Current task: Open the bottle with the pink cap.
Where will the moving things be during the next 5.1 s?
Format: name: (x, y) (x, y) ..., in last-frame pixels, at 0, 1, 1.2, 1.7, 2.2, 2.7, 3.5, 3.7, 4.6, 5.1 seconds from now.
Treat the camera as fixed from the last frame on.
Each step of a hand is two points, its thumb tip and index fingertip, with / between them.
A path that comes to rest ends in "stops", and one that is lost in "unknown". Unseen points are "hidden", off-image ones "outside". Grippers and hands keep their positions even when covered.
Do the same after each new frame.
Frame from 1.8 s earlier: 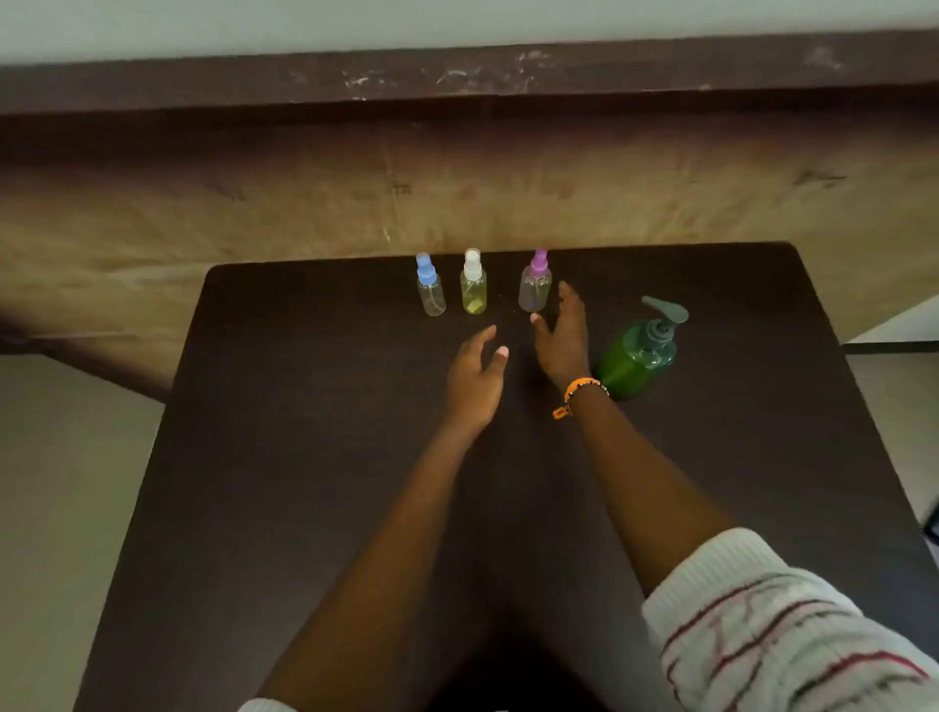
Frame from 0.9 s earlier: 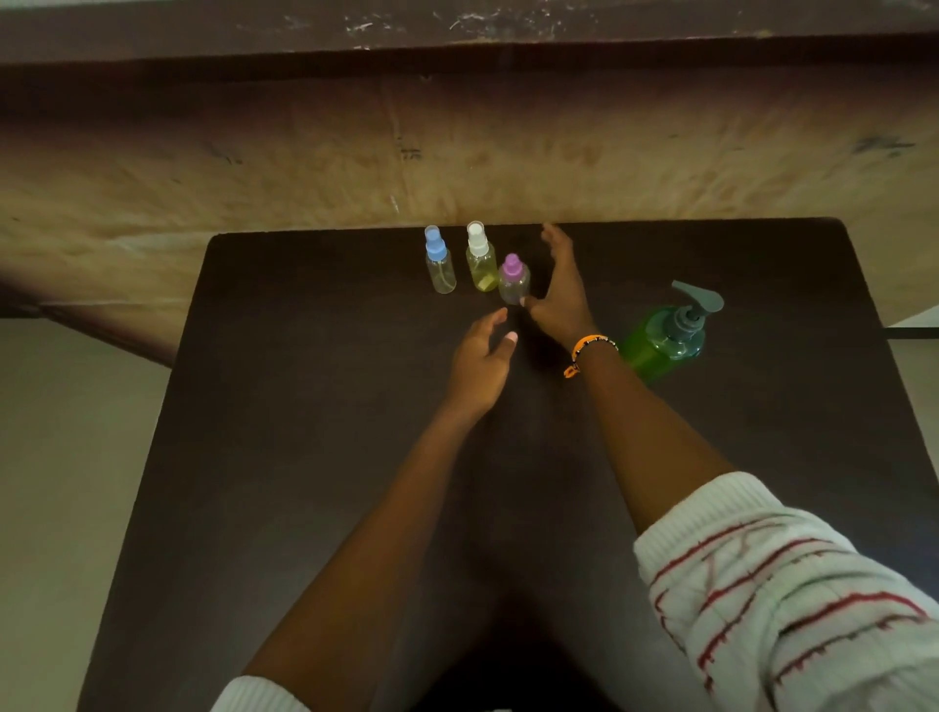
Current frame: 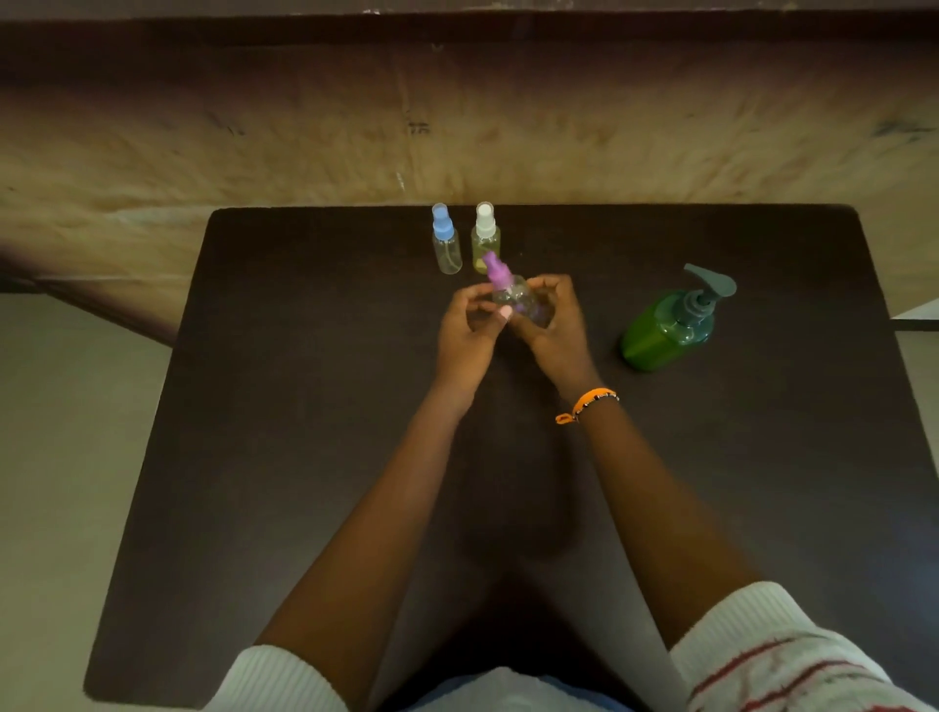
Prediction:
small clear bottle: (516, 298) (561, 525) (567, 648) (573, 671) (559, 611) (583, 557) (608, 510) (612, 504) (626, 514) (635, 514)
pink spray cap with tube: (497, 270) (627, 512) (646, 630) (642, 698) (610, 631) (648, 580) (667, 500) (712, 497) (771, 461) (749, 471)
left hand: (506, 310)/(492, 288) (613, 565)/(568, 502) (602, 621)/(601, 586) (624, 674)/(605, 597) (580, 592)/(573, 528) (600, 546)/(604, 489) (614, 493)/(618, 440) (619, 495)/(632, 454) (624, 508)/(640, 471) (632, 508)/(649, 470)
right hand: (498, 315)/(524, 290) (570, 471)/(586, 480) (591, 566)/(585, 556) (596, 622)/(618, 532) (577, 568)/(607, 487) (590, 515)/(610, 483) (631, 462)/(625, 415) (660, 444)/(664, 398) (734, 434)/(750, 427) (720, 453)/(739, 453)

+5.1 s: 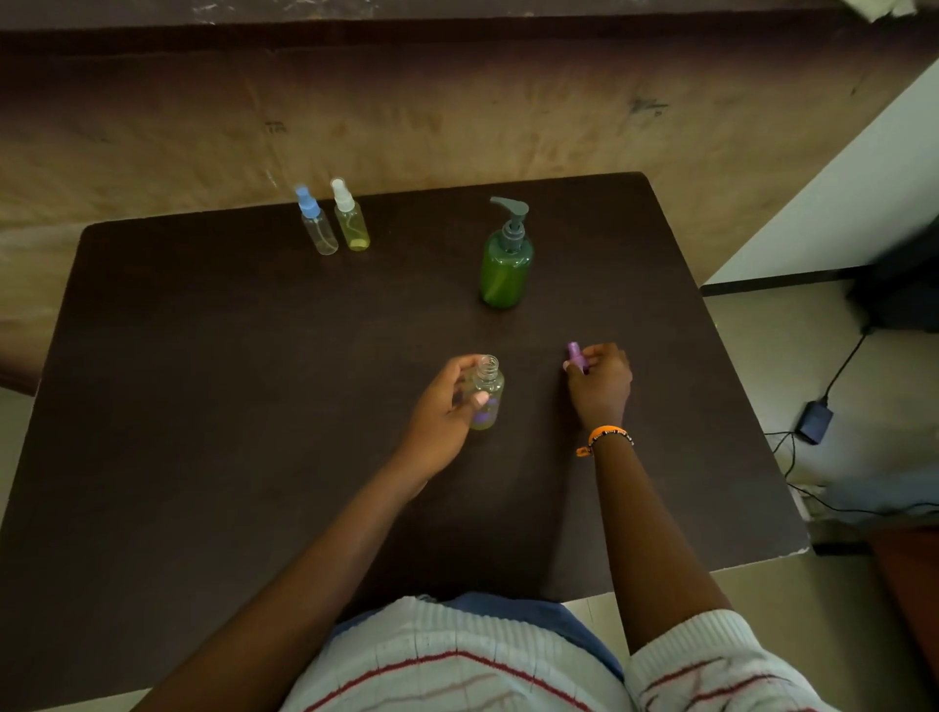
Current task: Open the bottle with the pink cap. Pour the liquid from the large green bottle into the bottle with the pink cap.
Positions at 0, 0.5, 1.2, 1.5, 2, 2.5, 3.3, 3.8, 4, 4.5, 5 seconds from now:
small clear bottle: (484, 395) (488, 399) (489, 400) (486, 400) (483, 399) (471, 385) (447, 351) (440, 362) (440, 347) (442, 333) (444, 331)
large green pump bottle: (506, 266) (506, 266) (506, 266) (506, 266) (506, 266) (506, 266) (490, 322) (483, 365) stops
left hand: (483, 393)/(490, 359) (486, 398)/(493, 365) (487, 399)/(495, 367) (485, 399)/(493, 367) (481, 398)/(489, 367) (471, 384)/(471, 353) (455, 348)/(446, 323) (453, 371)/(441, 335) (462, 362)/(444, 324) (473, 352)/(452, 301) (462, 349)/(450, 297)
right hand: (569, 362)/(584, 360) (560, 362)/(583, 356) (563, 366)/(593, 353) (553, 365)/(583, 352) (551, 360)/(581, 345) (536, 281)/(549, 263) (472, 338)/(480, 294) (512, 332)/(506, 301) (504, 251)/(481, 279) (479, 263)/(458, 298) (482, 266)/(462, 298)

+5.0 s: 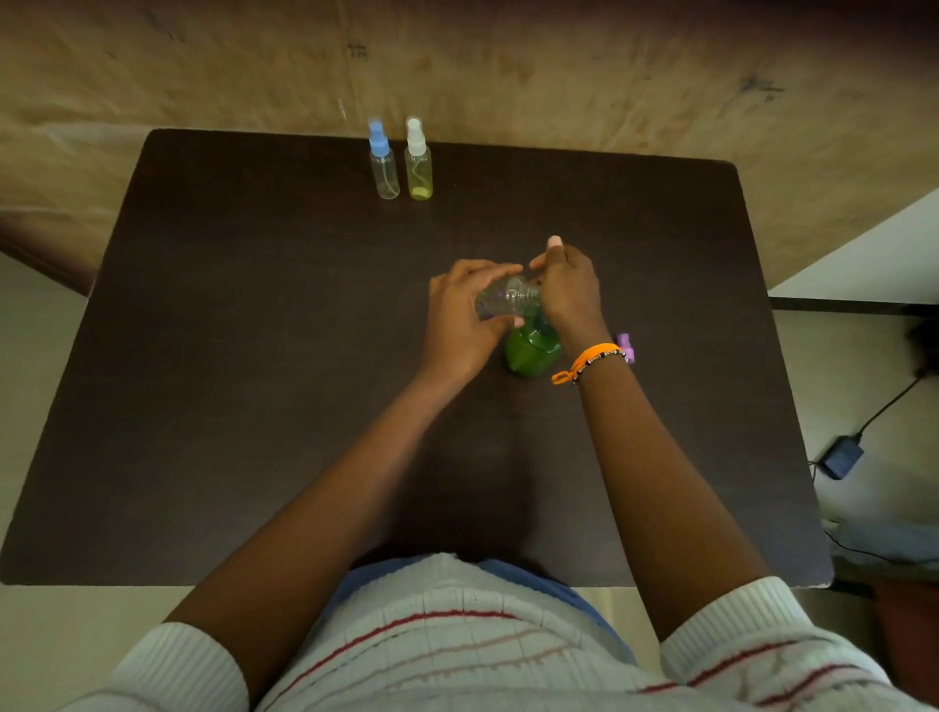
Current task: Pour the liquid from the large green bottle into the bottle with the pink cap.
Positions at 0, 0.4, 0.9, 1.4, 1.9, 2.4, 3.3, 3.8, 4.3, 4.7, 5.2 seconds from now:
right hand: (554, 237)/(527, 267) (554, 232)/(524, 274) (550, 225)/(525, 277) (554, 234)/(524, 278) (544, 243)/(520, 280) (545, 247)/(522, 277) (535, 248)/(519, 280) (550, 250)/(526, 281) (555, 247)/(527, 281) (554, 244)/(526, 281) (546, 236)/(524, 279)

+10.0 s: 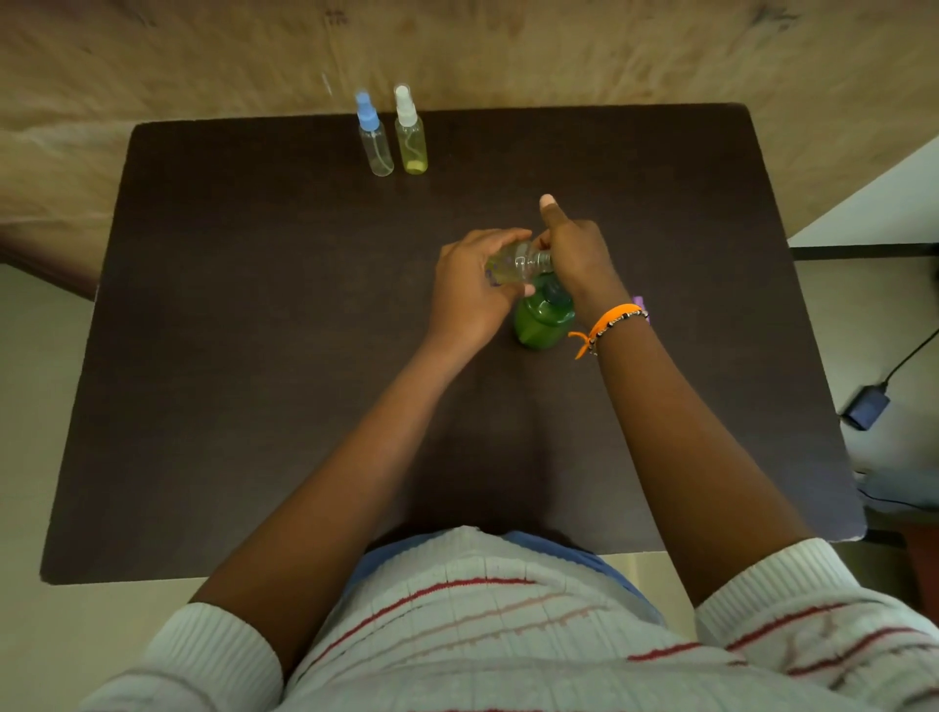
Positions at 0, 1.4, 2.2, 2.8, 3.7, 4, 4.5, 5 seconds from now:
right hand: (540, 196)/(529, 247) (533, 202)/(529, 245) (558, 205)/(531, 249) (565, 195)/(534, 250) (565, 188)/(530, 247) (570, 203)/(535, 249) (555, 205)/(533, 247) (543, 206)/(529, 245)

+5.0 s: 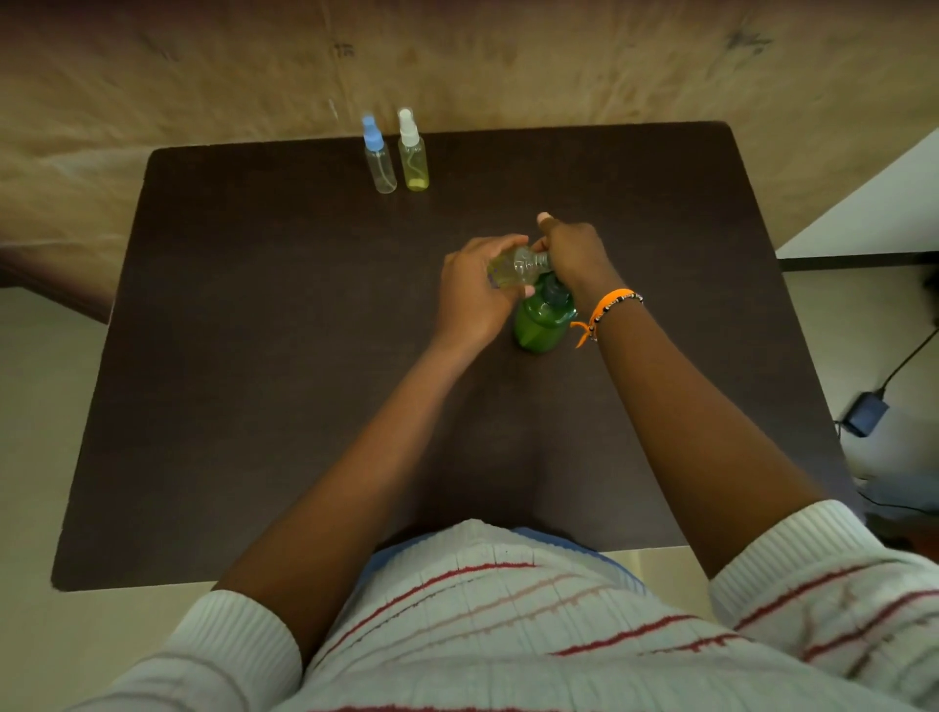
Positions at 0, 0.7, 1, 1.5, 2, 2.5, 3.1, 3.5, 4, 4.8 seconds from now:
right hand: (538, 214)/(526, 251) (545, 222)/(523, 251) (553, 217)/(536, 243) (556, 211)/(540, 241) (559, 213)/(531, 248) (553, 212)/(527, 255) (550, 214)/(525, 254) (548, 207)/(531, 245) (554, 214)/(527, 254) (543, 206)/(531, 246)

